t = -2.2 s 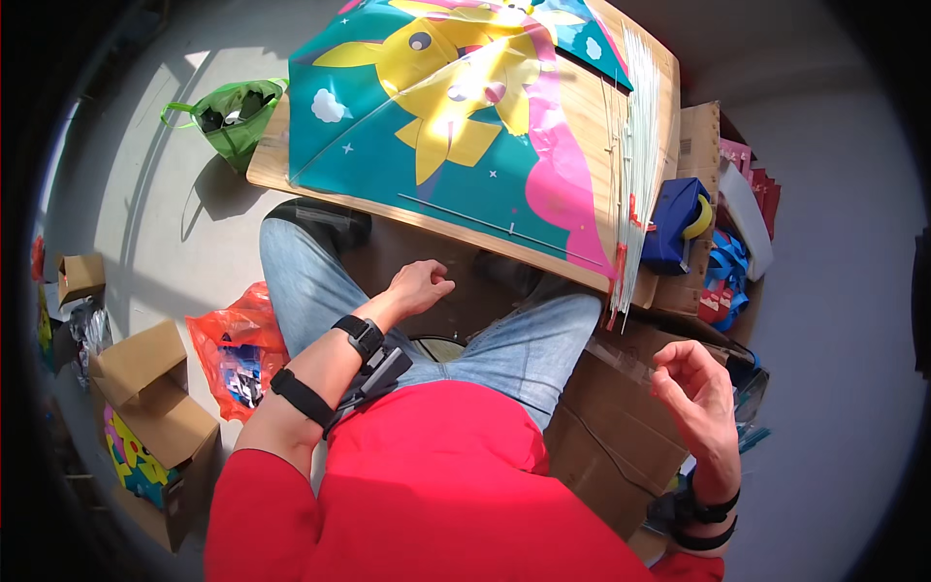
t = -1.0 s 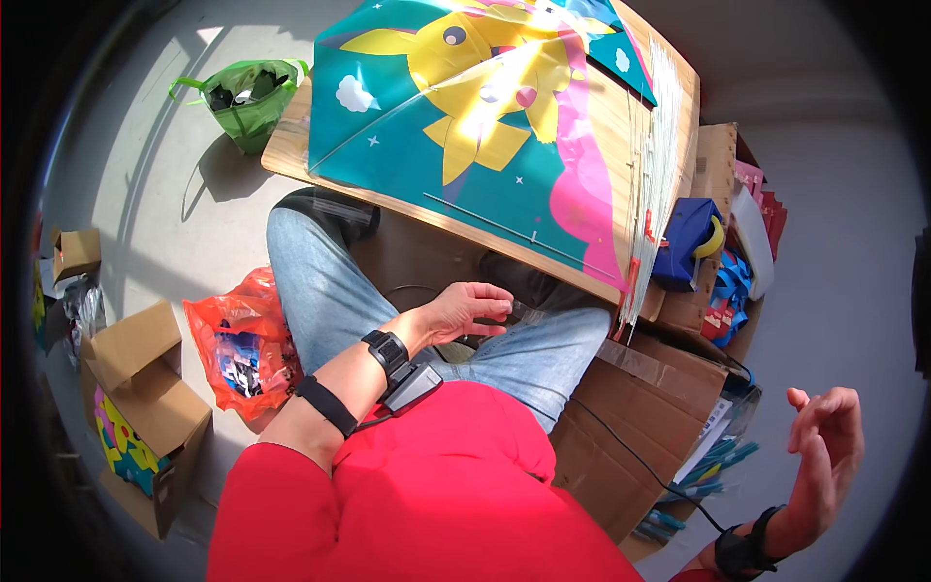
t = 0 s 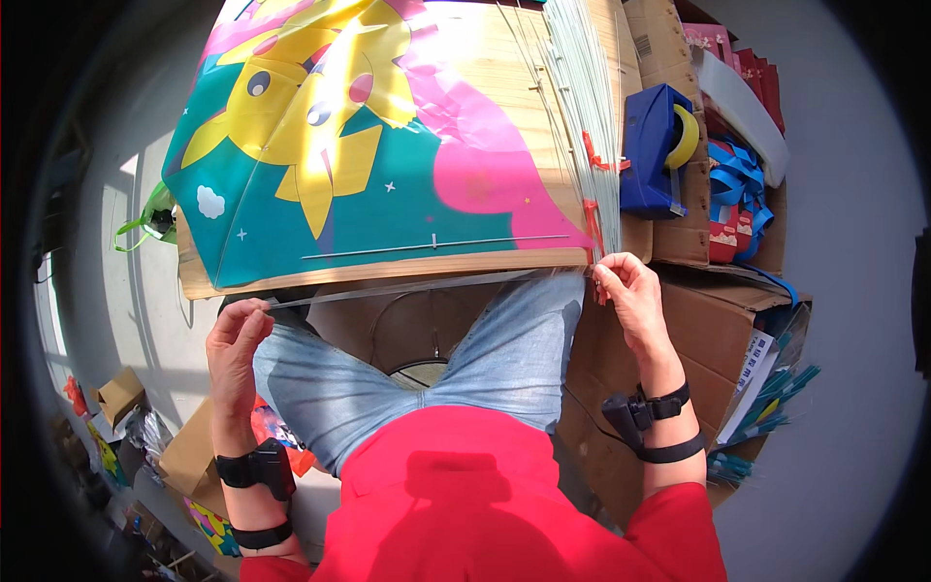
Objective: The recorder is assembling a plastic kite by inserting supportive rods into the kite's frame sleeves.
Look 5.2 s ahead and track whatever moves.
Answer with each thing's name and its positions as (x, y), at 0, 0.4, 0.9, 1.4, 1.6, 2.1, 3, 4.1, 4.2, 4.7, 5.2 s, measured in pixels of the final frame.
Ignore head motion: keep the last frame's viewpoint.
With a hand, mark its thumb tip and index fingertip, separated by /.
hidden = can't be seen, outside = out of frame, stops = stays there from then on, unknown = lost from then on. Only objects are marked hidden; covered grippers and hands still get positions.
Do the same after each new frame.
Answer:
long strip of clear adhesive tape: (431, 282) (437, 253) (444, 251) (443, 245) stops
left hand: (260, 314)/(261, 309) (278, 274)/(277, 262) (263, 265)/(266, 260) (263, 266)/(268, 259) (254, 263)/(258, 256) (276, 259)/(280, 253) stops
right hand: (598, 267)/(600, 271) (612, 249)/(611, 247) (600, 244)/(601, 247) (597, 237)/(595, 236) (592, 229)/(591, 229) (598, 236)/(599, 236) (591, 238)/(591, 240) stops

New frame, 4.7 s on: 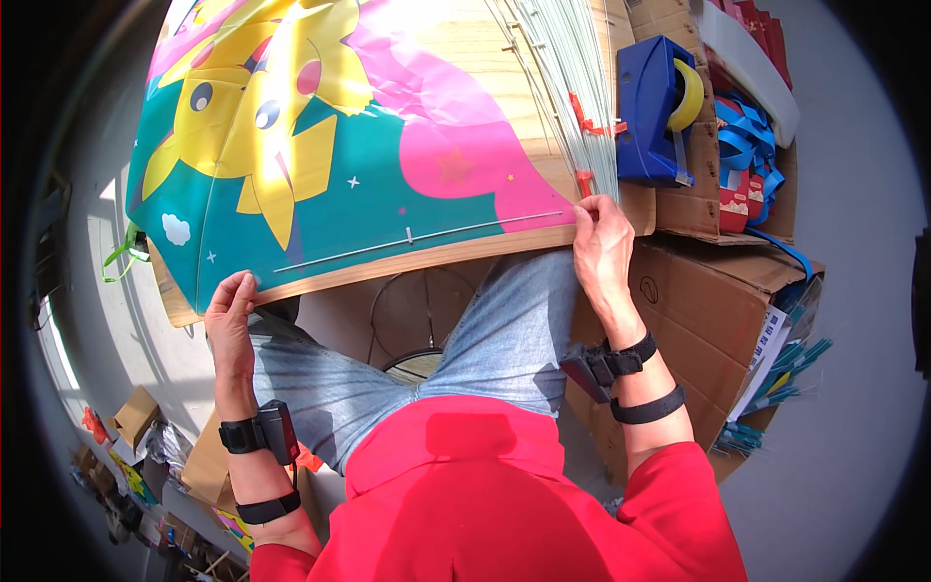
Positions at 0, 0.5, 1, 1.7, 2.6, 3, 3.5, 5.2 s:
right hand: (580, 208)/(584, 208) (575, 206)/(581, 207) (578, 204)/(583, 206) (594, 192)/(592, 195) (582, 189)/(581, 192) (581, 190)/(581, 195) (580, 194)/(581, 198) (583, 203)/(585, 203)

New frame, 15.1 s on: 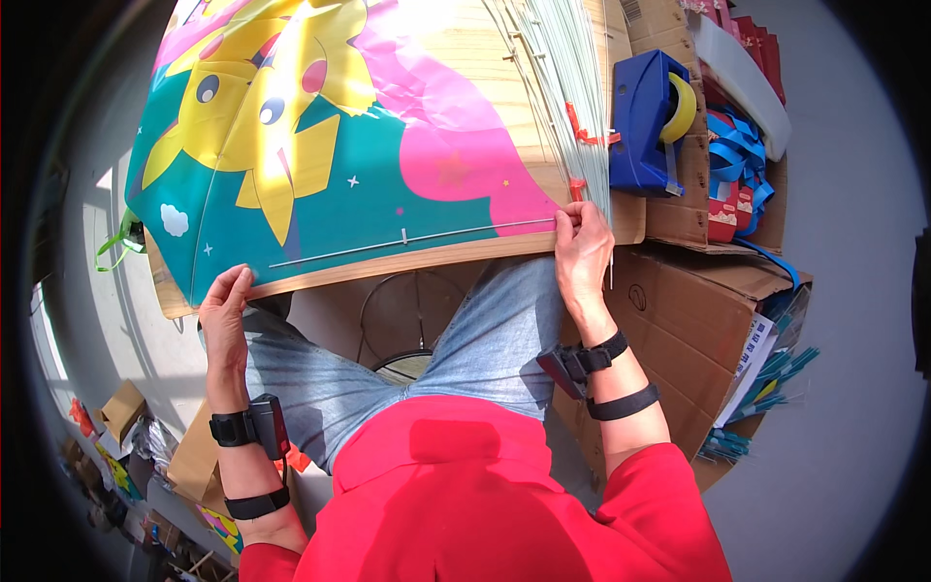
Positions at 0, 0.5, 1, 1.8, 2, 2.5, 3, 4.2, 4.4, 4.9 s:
right hand: (561, 214)/(569, 216) (562, 214)/(568, 214) (562, 214)/(568, 210) (580, 240)/(580, 211) (553, 255)/(544, 214) (556, 258)/(544, 215) (555, 253)/(552, 204) stops

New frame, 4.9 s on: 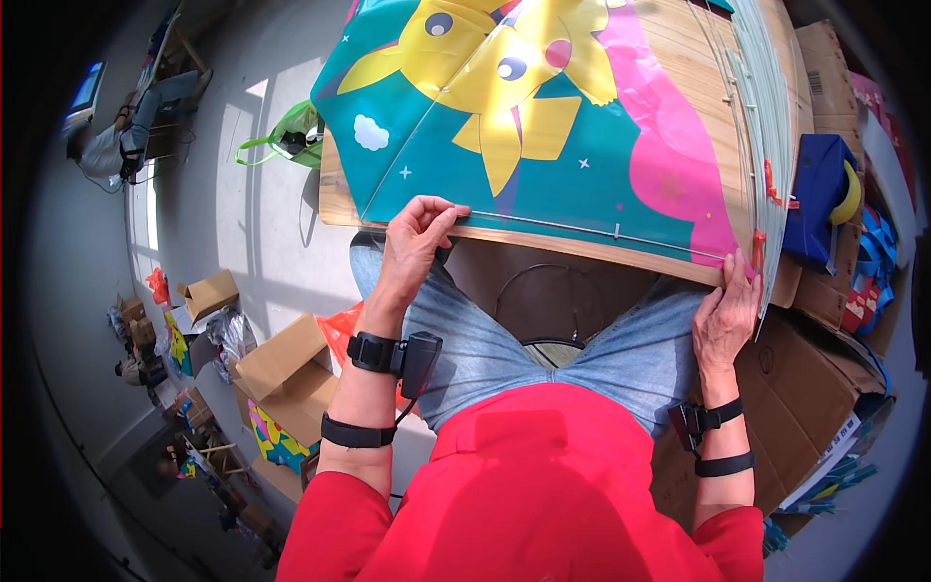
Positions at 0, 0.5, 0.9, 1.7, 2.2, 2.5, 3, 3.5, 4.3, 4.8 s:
left hand: (453, 207)/(455, 207) (455, 205)/(454, 205) (450, 204)/(450, 204) (449, 201)/(449, 206) (450, 205)/(450, 210) (451, 206)/(452, 212) (452, 205)/(451, 214) (452, 208)/(452, 216) (462, 205)/(456, 211) (472, 208)/(458, 211)

